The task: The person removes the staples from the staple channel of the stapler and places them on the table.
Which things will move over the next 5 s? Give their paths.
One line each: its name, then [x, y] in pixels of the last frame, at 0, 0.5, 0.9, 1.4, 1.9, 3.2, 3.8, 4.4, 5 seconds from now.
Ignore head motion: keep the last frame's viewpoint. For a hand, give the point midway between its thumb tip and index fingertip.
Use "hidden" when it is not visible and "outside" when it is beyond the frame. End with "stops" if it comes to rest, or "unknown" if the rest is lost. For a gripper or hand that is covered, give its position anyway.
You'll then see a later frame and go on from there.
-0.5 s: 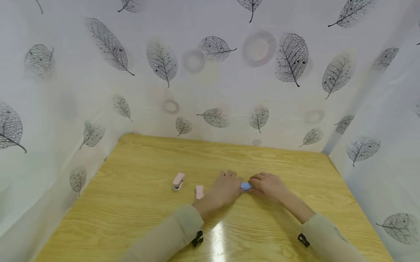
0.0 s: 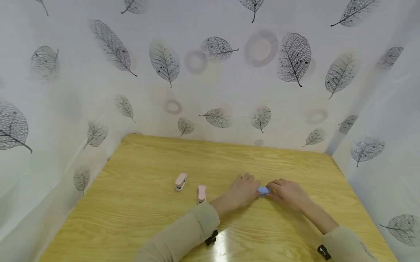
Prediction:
right hand: [266, 192] [262, 193] [261, 193] [263, 192] [270, 190] [275, 184] [277, 181] [274, 186] [268, 191]

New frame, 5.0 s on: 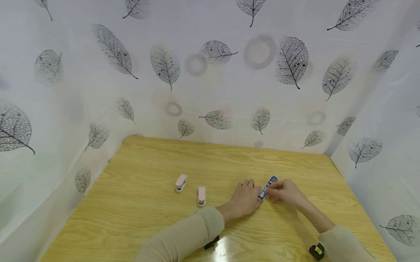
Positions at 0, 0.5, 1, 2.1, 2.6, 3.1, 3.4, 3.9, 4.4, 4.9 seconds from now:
silver strip of staples: hidden [263, 193] [263, 194] [271, 206] [272, 209] [271, 209] [271, 209] hidden hidden hidden
left hand: [260, 198] [260, 197] [260, 198] [259, 199] [260, 199] [257, 197] [246, 196] [213, 194] [197, 200] [200, 201]
right hand: [267, 192] [264, 194] [264, 195] [272, 205] [272, 208] [273, 201] [264, 194] [236, 191] [213, 189] [204, 192]

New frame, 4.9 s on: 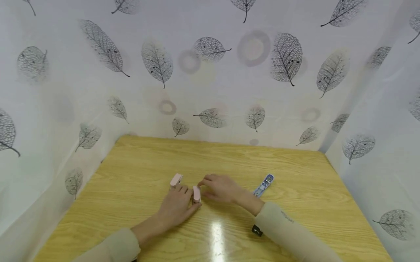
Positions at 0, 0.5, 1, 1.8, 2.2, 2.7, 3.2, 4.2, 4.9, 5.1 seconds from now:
pink mini stapler: [197, 194] [197, 194] [201, 195] [208, 196] [214, 192] [218, 190] stops
left hand: [195, 201] [195, 200] [196, 201] [202, 201] [208, 198] [212, 195] stops
right hand: [199, 191] [199, 193] [203, 194] [212, 196] [219, 192] [221, 190] [217, 191] [216, 191] [216, 191] [218, 186]

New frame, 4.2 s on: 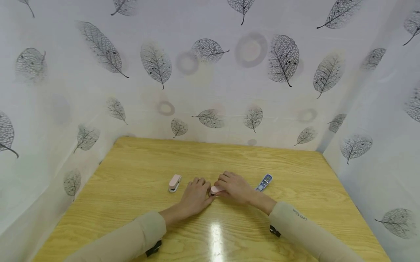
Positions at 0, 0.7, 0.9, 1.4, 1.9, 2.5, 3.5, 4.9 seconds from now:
pink mini stapler: [216, 190] [216, 190] [217, 189] [222, 188] [220, 189] [223, 188] [228, 184] [231, 181]
left hand: [211, 197] [212, 197] [211, 197] [212, 197] [215, 196] [214, 196] [218, 195] [223, 192]
right hand: [215, 191] [215, 191] [217, 186] [222, 187] [221, 188] [227, 185] [236, 178] [240, 180]

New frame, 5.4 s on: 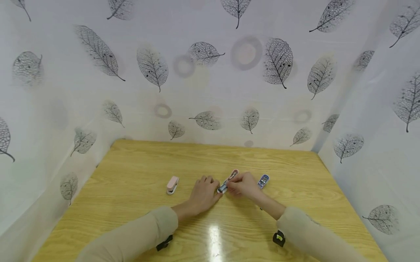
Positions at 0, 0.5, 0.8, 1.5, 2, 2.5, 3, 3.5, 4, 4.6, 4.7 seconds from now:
pink mini stapler: [228, 182] [228, 180] [228, 181] [229, 182] [228, 182] [229, 182] [234, 176] stops
silver strip of staples: [223, 188] [223, 188] [222, 189] [228, 185] [231, 203] [230, 206] stops
left hand: [220, 193] [220, 193] [220, 192] [220, 193] [220, 193] [219, 193] [198, 186] [168, 185] [169, 189] [175, 188] [178, 189]
right hand: [227, 185] [224, 187] [223, 187] [230, 185] [232, 201] [231, 204] [216, 192] [191, 184] [182, 181] stops

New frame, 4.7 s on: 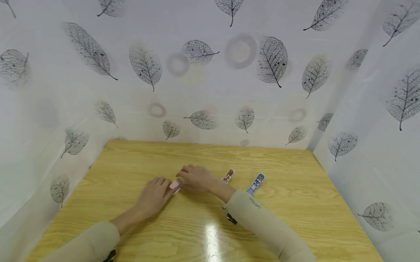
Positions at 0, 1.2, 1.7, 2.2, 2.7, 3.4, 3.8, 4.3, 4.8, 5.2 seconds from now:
pink mini stapler: [175, 186] [179, 188] [179, 188] [183, 186] [186, 184] [189, 182] stops
left hand: [173, 189] [178, 194] [178, 195] [178, 195] [178, 194] [180, 193] [182, 190] stops
right hand: [178, 182] [179, 189] [179, 188] [185, 182] [193, 178] [196, 175] [197, 171] [203, 171] [194, 179] [187, 183]

